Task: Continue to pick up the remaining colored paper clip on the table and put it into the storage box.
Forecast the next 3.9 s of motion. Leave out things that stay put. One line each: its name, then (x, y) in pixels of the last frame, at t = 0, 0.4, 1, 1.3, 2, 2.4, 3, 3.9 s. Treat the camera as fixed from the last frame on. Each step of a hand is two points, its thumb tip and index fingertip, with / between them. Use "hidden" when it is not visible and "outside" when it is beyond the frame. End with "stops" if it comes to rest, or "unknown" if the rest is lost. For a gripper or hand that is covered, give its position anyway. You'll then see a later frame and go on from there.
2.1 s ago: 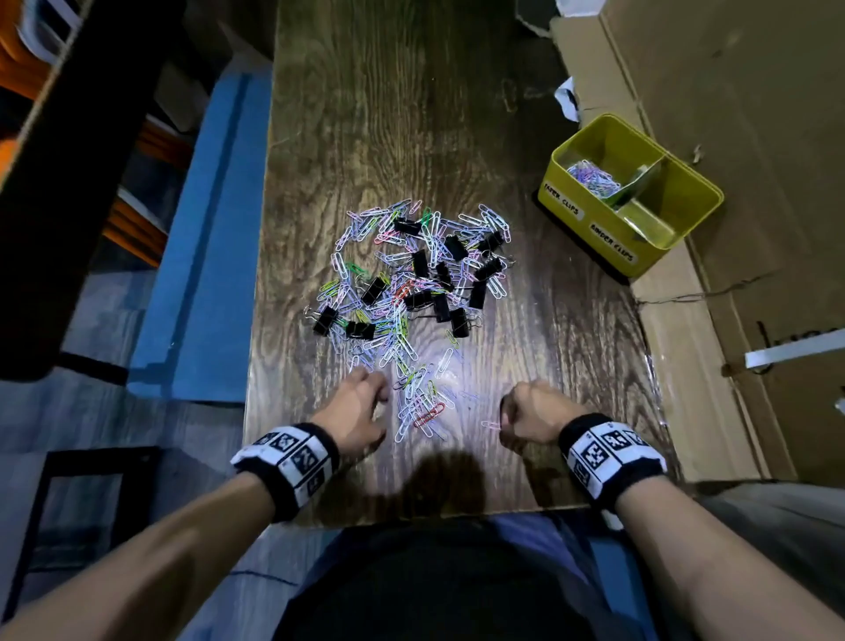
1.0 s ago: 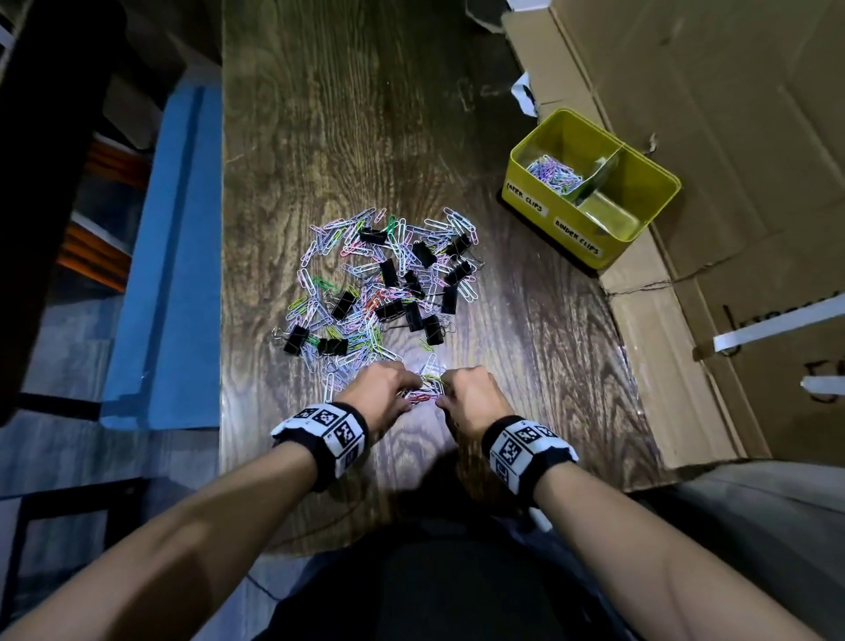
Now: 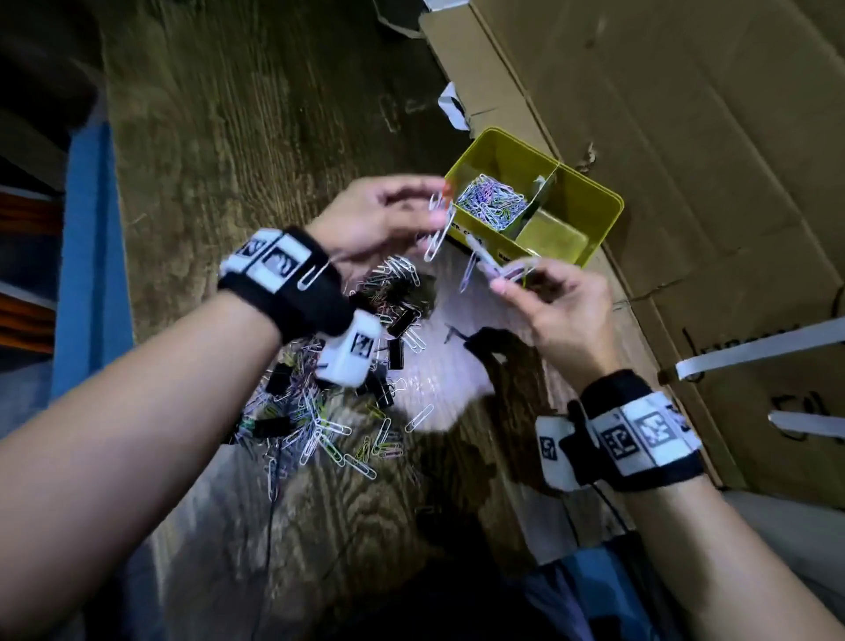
black binder clip: (273, 427) (273, 427) (273, 427) (273, 427) (273, 427) (273, 427) (337, 426) (318, 401)
bunch of colored paper clips: (486, 262) (542, 145) (496, 194) hidden hidden hidden hidden hidden
left hand: (442, 226)/(448, 192) (491, 188)/(497, 172) (445, 339)/(461, 342) (395, 469)/(417, 438) (327, 500)/(356, 438) (337, 501)/(347, 441) (348, 496)/(356, 438) (394, 479)/(374, 429)
right hand: (491, 282)/(495, 277) (535, 158)/(544, 155) (487, 200)/(488, 174) (457, 403)/(450, 405) (392, 523)/(402, 437) (369, 521)/(367, 439) (365, 523)/(391, 429) (397, 484)/(403, 455)

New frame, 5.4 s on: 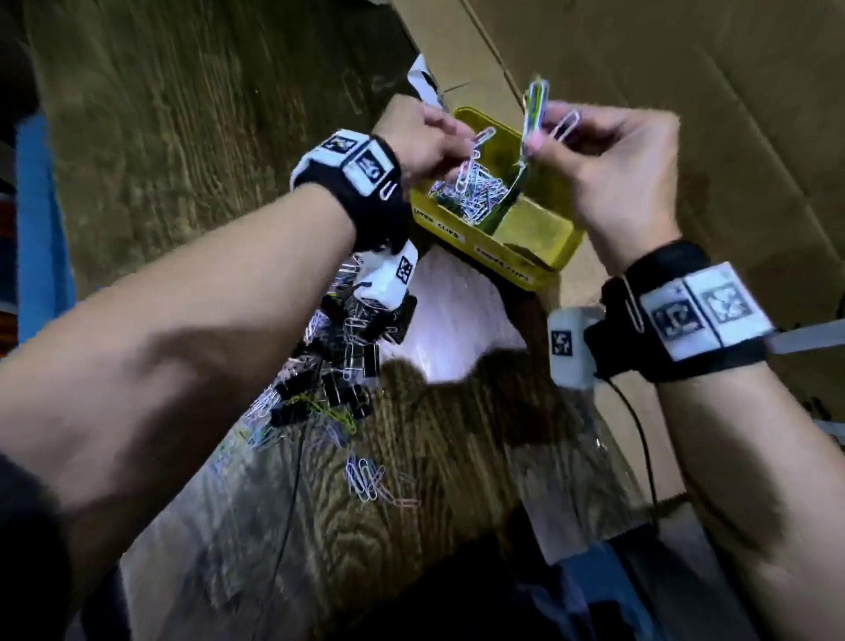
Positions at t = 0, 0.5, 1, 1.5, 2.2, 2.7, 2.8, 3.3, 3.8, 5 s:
bunch of colored paper clips: (541, 116) (465, 170) hidden hidden hidden hidden hidden hidden hidden hidden
bunch of colored paper clips: (366, 478) (366, 478) (366, 478) (365, 485) (372, 480) (365, 471) (365, 467) (445, 364) (507, 102) hidden
left hand: (469, 156)/(466, 148) (411, 230)/(429, 228) (336, 486)/(345, 447) (334, 497)/(361, 435) (364, 497)/(365, 476) (348, 482)/(357, 464) (349, 478)/(351, 457) (376, 375)/(379, 359) (472, 171)/(468, 162) (353, 490)/(388, 468)
right hand: (526, 137)/(537, 108) (450, 181)/(462, 151) (426, 462)/(416, 463) (383, 510)/(385, 437) (377, 496)/(383, 472) (388, 474)/(393, 477) (389, 472)/(390, 473) (447, 384)/(455, 377) (505, 121)/(521, 114) (420, 517)/(387, 478)

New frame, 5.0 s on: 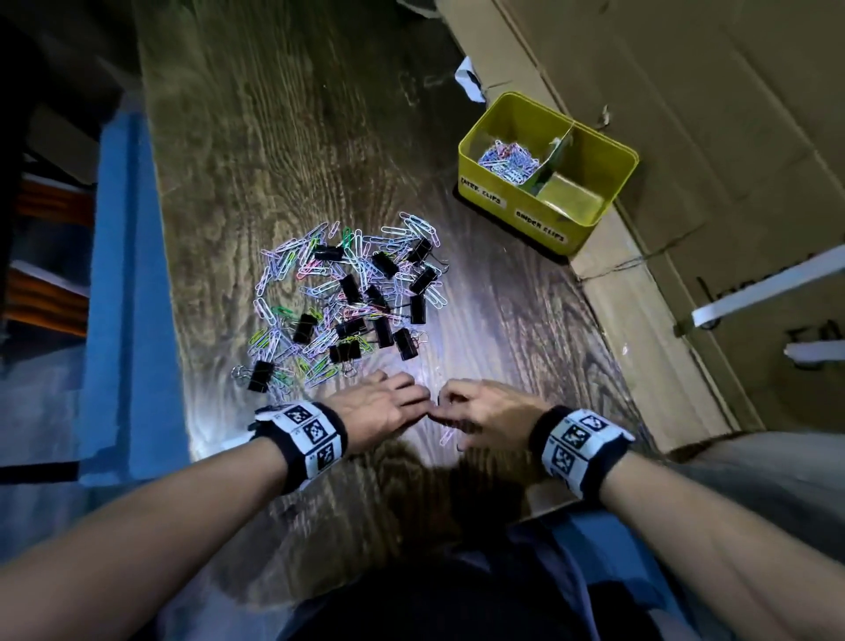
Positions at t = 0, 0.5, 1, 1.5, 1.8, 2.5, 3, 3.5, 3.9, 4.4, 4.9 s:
black binder clip: (260, 377) (260, 377) (260, 377) (260, 370) (260, 367) (261, 358) (251, 379) (242, 291) (245, 281) stops
black binder clip: (305, 329) (305, 329) (305, 329) (305, 329) (305, 329) (305, 329) (305, 329) (305, 329) (305, 329) (305, 329) (299, 309)
black binder clip: (345, 352) (345, 352) (345, 352) (345, 351) (346, 351) (347, 351) (360, 362) (410, 339) (443, 341) stops
few pink paper clips: (446, 434) (441, 417) (437, 401) (558, 130) (539, 93) hidden hidden hidden hidden hidden hidden
bunch of colored paper clips: hidden hidden hidden hidden hidden hidden hidden (301, 365) (301, 365) (313, 381) (304, 388)
left hand: (401, 416)/(432, 403) (391, 424)/(392, 424) (404, 407)/(405, 404) (508, 148)/(515, 148) (494, 151)/(516, 127) (278, 367)/(271, 348) (249, 377)/(248, 366) (226, 294)/(230, 282) (277, 346)/(281, 314) (310, 367)/(293, 349) (284, 312)/(291, 301)
right hand: (461, 444)/(431, 411) (455, 425)/(460, 419) (448, 392)/(446, 389) (561, 124)/(556, 137) (547, 89)/(542, 109) (345, 350)/(330, 329) (359, 349)/(351, 349) (418, 349)/(410, 338) (358, 367)/(337, 348) (377, 373)/(365, 361) (373, 404)/(363, 391)

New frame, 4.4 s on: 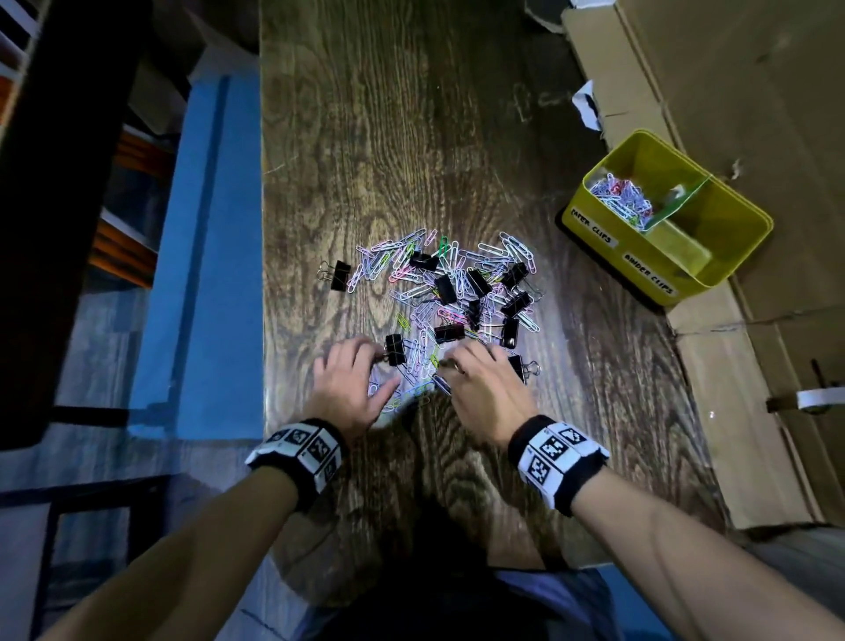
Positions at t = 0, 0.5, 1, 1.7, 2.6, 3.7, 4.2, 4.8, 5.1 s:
black binder clip: (395, 349) (391, 314) (378, 295) stops
bunch of colored paper clips: (396, 390) (385, 394) (404, 392) (415, 400) (480, 385) (690, 145) (630, 183) hidden hidden
bunch of colored paper clips: hidden hidden hidden hidden hidden hidden (447, 397) (447, 397) (421, 424)
left hand: (398, 377)/(381, 354) (379, 316)/(386, 306) (391, 404)/(392, 383) (419, 427)/(400, 385) (399, 412)/(404, 388) (631, 183)/(643, 173) (507, 234)/(516, 230) (397, 423)/(429, 383) (375, 411)/(397, 358)
right hand: (461, 394)/(448, 378) (452, 423)/(441, 407) (432, 432)/(418, 392) (427, 429)/(427, 390) (480, 398)/(483, 378) (679, 156)/(693, 143) (625, 183)/(626, 168) (452, 408)/(449, 359) (428, 433)/(430, 374)

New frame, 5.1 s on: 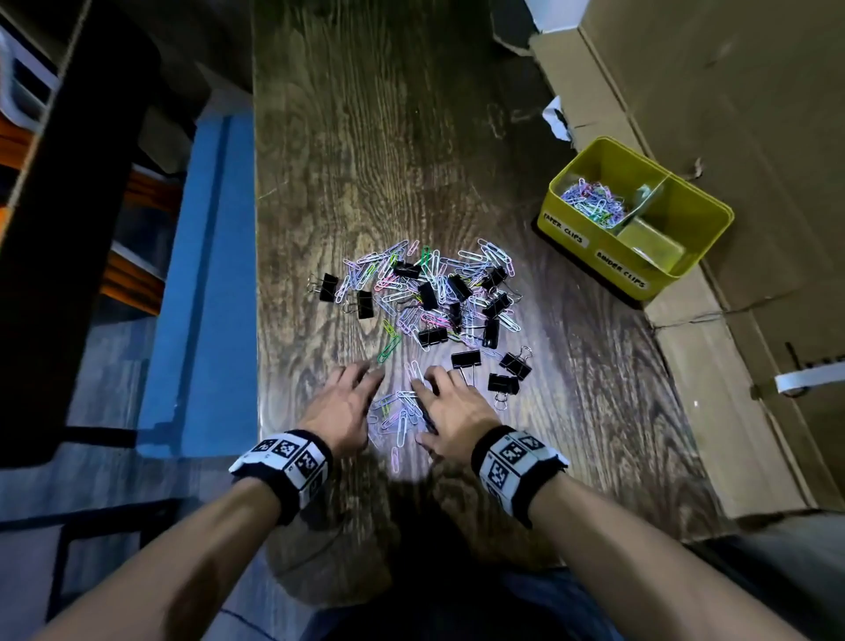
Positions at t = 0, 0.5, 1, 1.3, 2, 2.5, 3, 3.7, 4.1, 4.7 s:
bunch of colored paper clips: (397, 416) (399, 431) (404, 429) (403, 426) (427, 397) (567, 240) (650, 143) hidden hidden hidden
left hand: (363, 413)/(382, 361) (380, 460)/(388, 394) (397, 432)/(403, 405) (393, 425)/(391, 417) (407, 406)/(409, 393) (522, 255)/(526, 235) (613, 165)/(615, 159) (435, 350)/(450, 346) (407, 472)/(407, 421) (389, 451)/(409, 422)
right hand: (414, 432)/(416, 376) (394, 471)/(411, 386) (409, 443)/(415, 410) (434, 433)/(424, 427) (434, 406)/(430, 392) (539, 282)/(536, 265) (613, 176)/(619, 170) (491, 386)/(479, 388) (427, 443)/(420, 407) (455, 447)/(434, 419)

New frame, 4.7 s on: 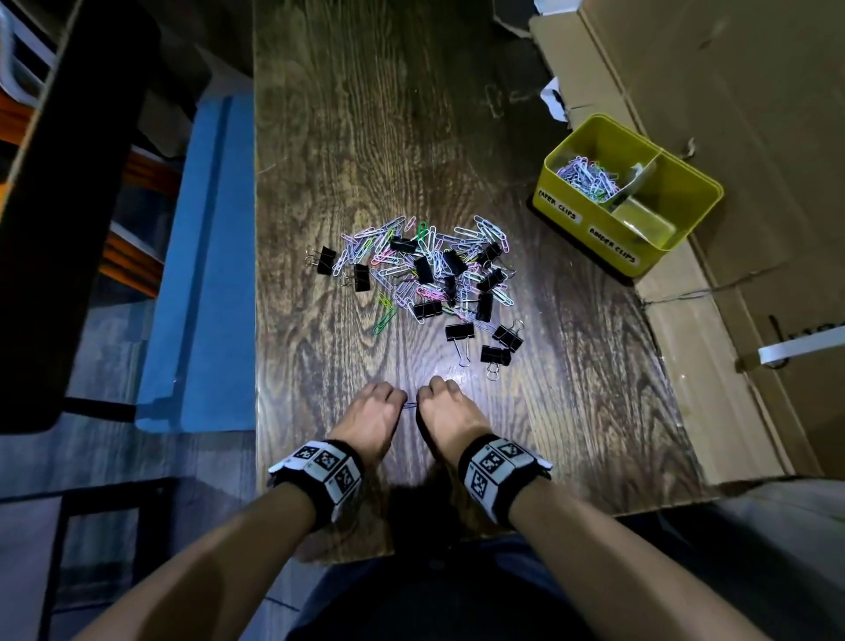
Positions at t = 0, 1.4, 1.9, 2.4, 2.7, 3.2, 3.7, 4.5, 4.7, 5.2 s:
black binder clip: (326, 260) (326, 260) (326, 260) (326, 260) (324, 260) (318, 232) (328, 217) stops
bunch of colored paper clips: (409, 404) (608, 146) (597, 149) hidden hidden hidden hidden hidden hidden hidden
left hand: (383, 417)/(403, 390) (587, 144)/(596, 140) (566, 144)/(582, 136) (340, 241)/(337, 226) (324, 278)/(318, 243) (317, 238)/(315, 219) (376, 261)/(383, 236) (383, 316)/(390, 290) (375, 314)/(380, 287) (382, 344)/(380, 314)
right hand: (447, 415)/(428, 389) (633, 144)/(631, 138) (604, 140)/(603, 142) (454, 268)/(445, 262) (394, 310)/(368, 280) (357, 279)/(354, 279) (417, 241)/(408, 244) (411, 300)/(408, 284) (429, 296)/(415, 274) (409, 369)/(399, 350)

